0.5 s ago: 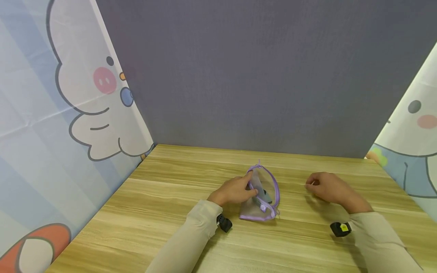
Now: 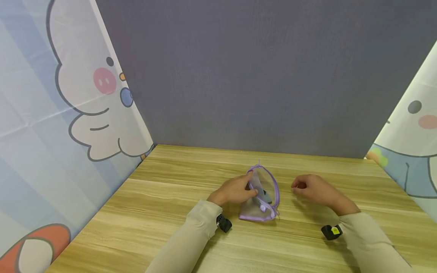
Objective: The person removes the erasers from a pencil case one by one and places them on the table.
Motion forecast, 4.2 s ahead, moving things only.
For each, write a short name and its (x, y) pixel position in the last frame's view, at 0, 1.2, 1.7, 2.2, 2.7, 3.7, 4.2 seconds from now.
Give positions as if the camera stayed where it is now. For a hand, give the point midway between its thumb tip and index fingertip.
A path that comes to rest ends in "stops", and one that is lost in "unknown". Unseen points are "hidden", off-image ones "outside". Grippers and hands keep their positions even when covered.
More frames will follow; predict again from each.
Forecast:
right hand: (295, 193) (275, 198) (271, 199) (268, 200) (267, 202) (272, 205) (273, 206)

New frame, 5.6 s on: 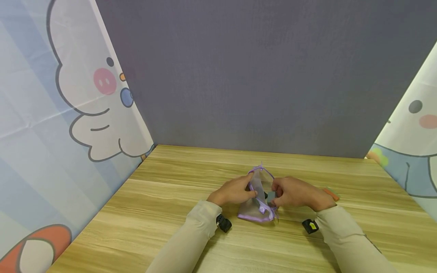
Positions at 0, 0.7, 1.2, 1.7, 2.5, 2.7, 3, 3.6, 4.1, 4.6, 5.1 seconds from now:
gray-blue eraser: (271, 196) (272, 192) (273, 189) (274, 187) (277, 184) (277, 184) (277, 182) (282, 182) (288, 183) (290, 184) (293, 185)
right hand: (274, 202) (275, 197) (276, 193) (277, 191) (280, 189) (281, 189) (281, 188) (287, 187) (293, 189) (295, 190) (299, 190)

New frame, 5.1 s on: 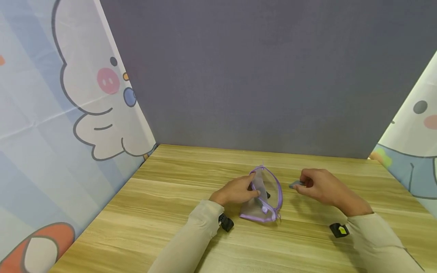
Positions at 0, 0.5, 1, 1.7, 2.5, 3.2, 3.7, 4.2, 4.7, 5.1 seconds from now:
gray-blue eraser: (296, 185) (301, 185) (304, 186) (310, 188) (318, 190) (326, 200) (329, 202) (330, 204) stops
right hand: (302, 190) (308, 191) (313, 191) (319, 192) (329, 195) (335, 202) (337, 202) stops

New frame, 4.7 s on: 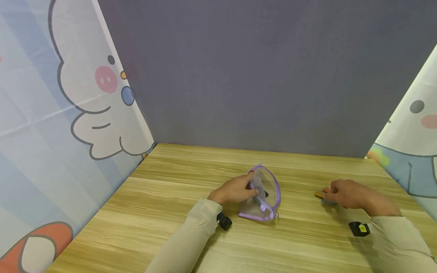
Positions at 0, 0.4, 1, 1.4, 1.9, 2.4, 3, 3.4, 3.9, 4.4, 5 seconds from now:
left hand: (257, 183) (257, 183) (258, 184) (258, 184) (258, 183) (257, 184) (257, 183) (258, 184) (258, 185) (258, 185) (266, 191)
right hand: (336, 200) (336, 200) (340, 203) (333, 201) (305, 194) (275, 196) (266, 201) (269, 207) (271, 211) (271, 211) (263, 204)

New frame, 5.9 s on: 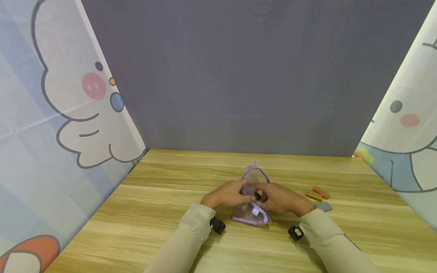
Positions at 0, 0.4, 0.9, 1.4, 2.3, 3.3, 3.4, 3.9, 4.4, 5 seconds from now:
left hand: (256, 196) (256, 196) (255, 195) (254, 194) (253, 191) (252, 194) (251, 193) (249, 187) (249, 185) (249, 184)
right hand: (256, 206) (257, 205) (257, 206) (259, 206) (258, 204) (257, 205) (256, 205) (258, 203) (259, 200) (258, 196)

